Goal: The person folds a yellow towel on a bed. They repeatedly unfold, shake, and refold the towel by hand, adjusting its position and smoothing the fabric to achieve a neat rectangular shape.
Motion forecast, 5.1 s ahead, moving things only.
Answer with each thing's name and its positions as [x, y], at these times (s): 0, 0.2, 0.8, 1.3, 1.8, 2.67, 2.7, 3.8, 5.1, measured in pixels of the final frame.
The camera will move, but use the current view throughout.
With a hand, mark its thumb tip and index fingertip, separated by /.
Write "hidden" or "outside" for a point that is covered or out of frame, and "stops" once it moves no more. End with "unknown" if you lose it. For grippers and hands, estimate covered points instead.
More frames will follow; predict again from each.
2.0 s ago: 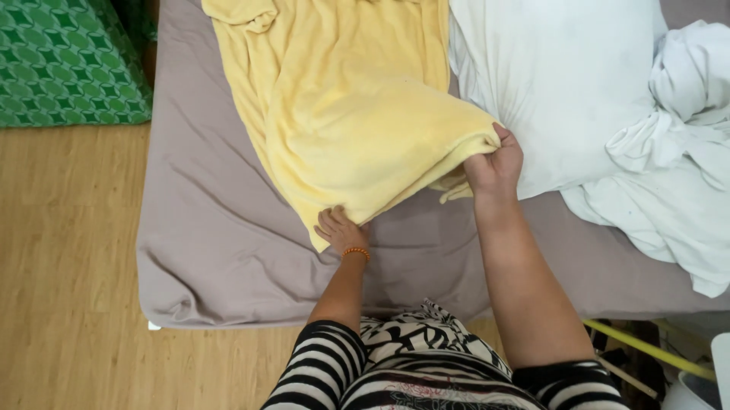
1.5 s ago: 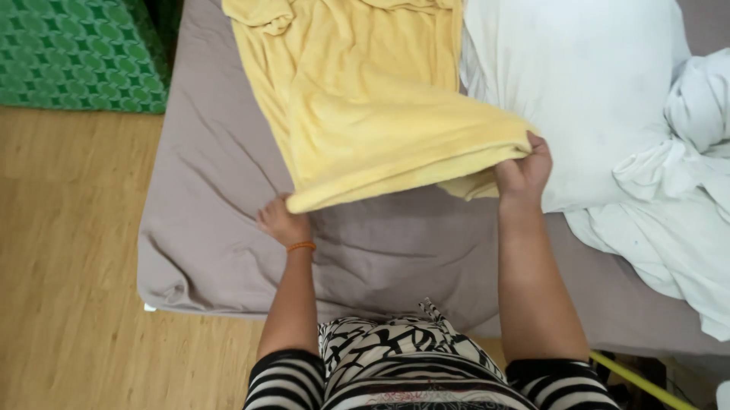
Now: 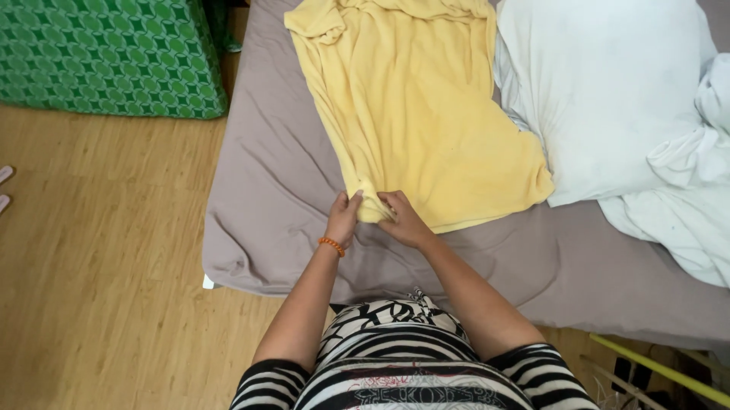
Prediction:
yellow towel: [416, 114] [415, 116] [411, 107] [414, 107] [440, 102] [445, 100] [444, 101] [452, 111] [454, 135]
left hand: [360, 192]/[363, 195] [359, 198]/[360, 198] [369, 205]/[366, 195] [371, 204]/[366, 203] [391, 191]/[385, 184] [412, 198]/[407, 187] [412, 199]/[409, 189] [438, 220]/[444, 218] [374, 162]/[373, 158]
right hand: [383, 222]/[378, 195] [366, 207]/[368, 189] [378, 212]/[370, 204] [389, 183]/[384, 172] [411, 179]/[408, 161] [412, 207]/[412, 181] [413, 205]/[412, 183] [519, 225]/[528, 209] [475, 237]/[482, 235]

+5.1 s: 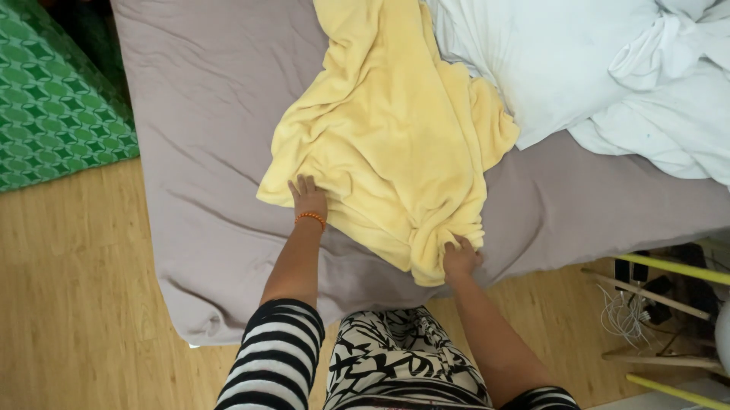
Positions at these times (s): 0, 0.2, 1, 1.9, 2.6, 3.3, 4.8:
yellow towel: [390, 142] [396, 142] [314, 47] [280, 150] [269, 158] [267, 189] [285, 171]
left hand: [318, 200]/[316, 194] [309, 181]/[309, 174] [40, 73]/[56, 36] [248, 260]/[219, 257] [263, 264]/[241, 251] [266, 256]/[259, 257] [196, 282]/[182, 276]
right hand: [448, 243]/[455, 237] [450, 249]/[454, 242] outside [500, 145]/[504, 139] [407, 173]/[404, 169] [285, 247]/[281, 215] [350, 218]/[362, 220]

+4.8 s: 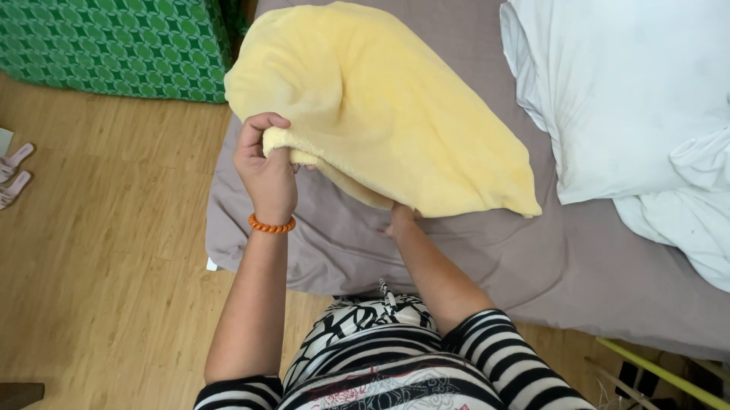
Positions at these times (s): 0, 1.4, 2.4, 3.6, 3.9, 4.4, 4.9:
yellow towel: [371, 108] [358, 121] [362, 116] [366, 110] [362, 115] [348, 116] [334, 119]
left hand: [285, 140]/[283, 124] [332, 200]/[320, 181] [374, 168]/[381, 156] [339, 208]/[351, 197] [387, 210]/[392, 189] [427, 187]/[433, 171] [406, 187]/[413, 166]
right hand: [398, 187]/[405, 198] [400, 184]/[399, 179] [426, 184]/[439, 172] [483, 193]/[481, 170] [461, 193]/[462, 172] [447, 182]/[448, 162] [470, 156]/[478, 146]

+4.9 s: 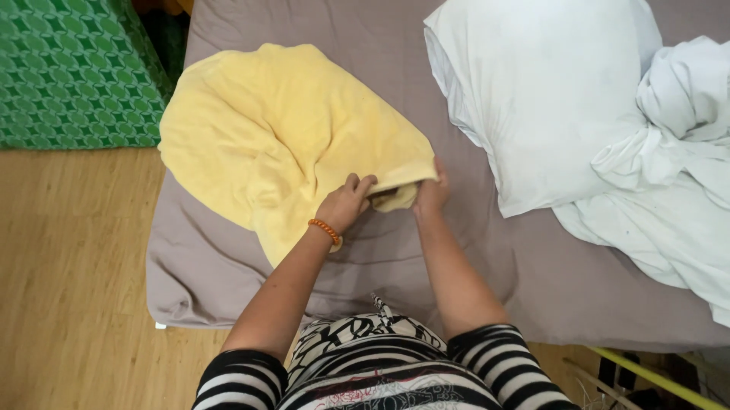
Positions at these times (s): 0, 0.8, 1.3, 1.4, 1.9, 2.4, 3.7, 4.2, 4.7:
yellow towel: [291, 142] [295, 147] [293, 143] [293, 141] [296, 135] [295, 133] [280, 139] [274, 138] [270, 147]
left hand: [367, 202]/[372, 181] [386, 227]/[390, 195] [383, 205]/[386, 191] [383, 206]/[385, 193] [381, 219]/[386, 189] [394, 205]/[400, 178] [363, 185]/[347, 203] [371, 157]/[361, 175] [373, 176]/[368, 175]
right hand: [428, 165]/[435, 156] [392, 216]/[393, 190] [404, 197]/[423, 191] [406, 196]/[422, 190] [408, 188]/[409, 177] [399, 196]/[414, 172] [410, 181]/[437, 173] [387, 186]/[404, 146] [376, 178]/[402, 162]

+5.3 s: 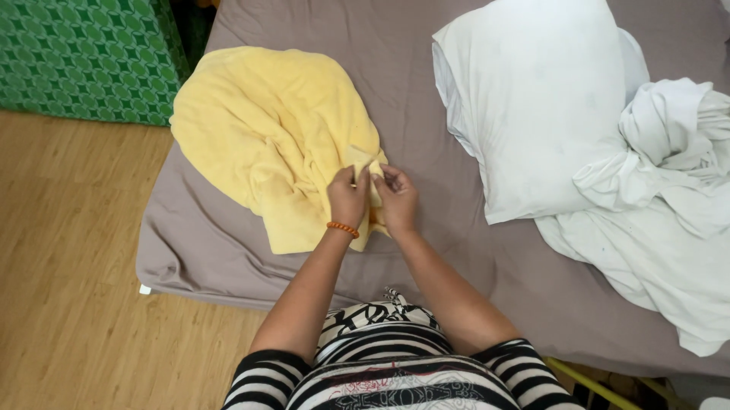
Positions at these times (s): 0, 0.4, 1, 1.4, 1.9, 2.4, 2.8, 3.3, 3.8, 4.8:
yellow towel: [282, 139] [281, 145] [285, 141] [289, 141] [303, 138] [307, 157] [296, 166] [369, 21] [378, 147] [347, 138]
left hand: [366, 169]/[359, 173] [378, 174]/[374, 179] [374, 184]/[371, 173] [372, 199]/[382, 181] [339, 193]/[331, 191] [337, 243]/[338, 216] [320, 238]/[303, 232] [264, 14]/outside [326, 232]/[332, 221] [332, 214]/[341, 197]
right hand: [379, 175]/[384, 167] [387, 175]/[386, 163] [399, 135]/[394, 139] [419, 115]/[409, 118] [509, 117]/[499, 114] [482, 210]/[472, 211] [411, 240]/[411, 245] [537, 18]/outside [456, 237]/[474, 240] [335, 229]/[343, 191]

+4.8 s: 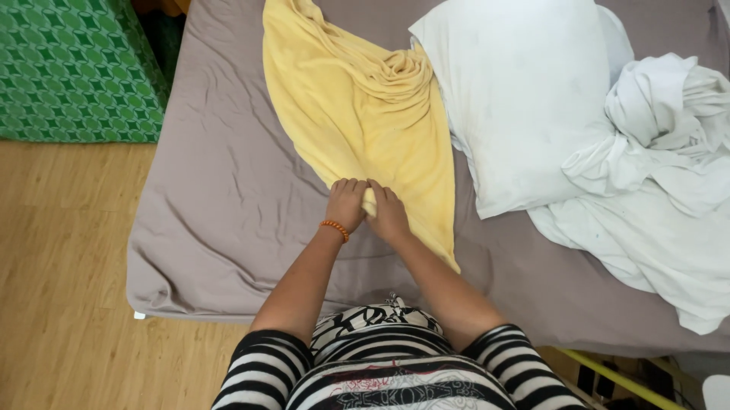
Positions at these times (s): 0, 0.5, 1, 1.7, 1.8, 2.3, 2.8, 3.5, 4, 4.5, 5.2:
yellow towel: [371, 125] [357, 127] [365, 125] [356, 141] [357, 133] [325, 139] [337, 153] [337, 163] [340, 161] [323, 161] [364, 132]
left hand: [360, 205]/[368, 186] [349, 194]/[365, 195] [307, 162]/[327, 153] [273, 200]/[281, 191] [275, 182]/[279, 172] [277, 191]/[267, 184] [310, 219]/[305, 215] [293, 212]/[285, 208] [261, 209]/[231, 218] [238, 178]/[228, 147] [347, 210]/[363, 199]
right hand: [364, 219]/[370, 180] [372, 207]/[373, 195] [408, 205]/[407, 202] [432, 236]/[432, 225] [434, 233]/[434, 222] [417, 229]/[413, 215] [316, 247]/[312, 202] [305, 244]/[304, 214] [301, 227]/[302, 213] [350, 244]/[352, 233] [421, 255]/[420, 256]

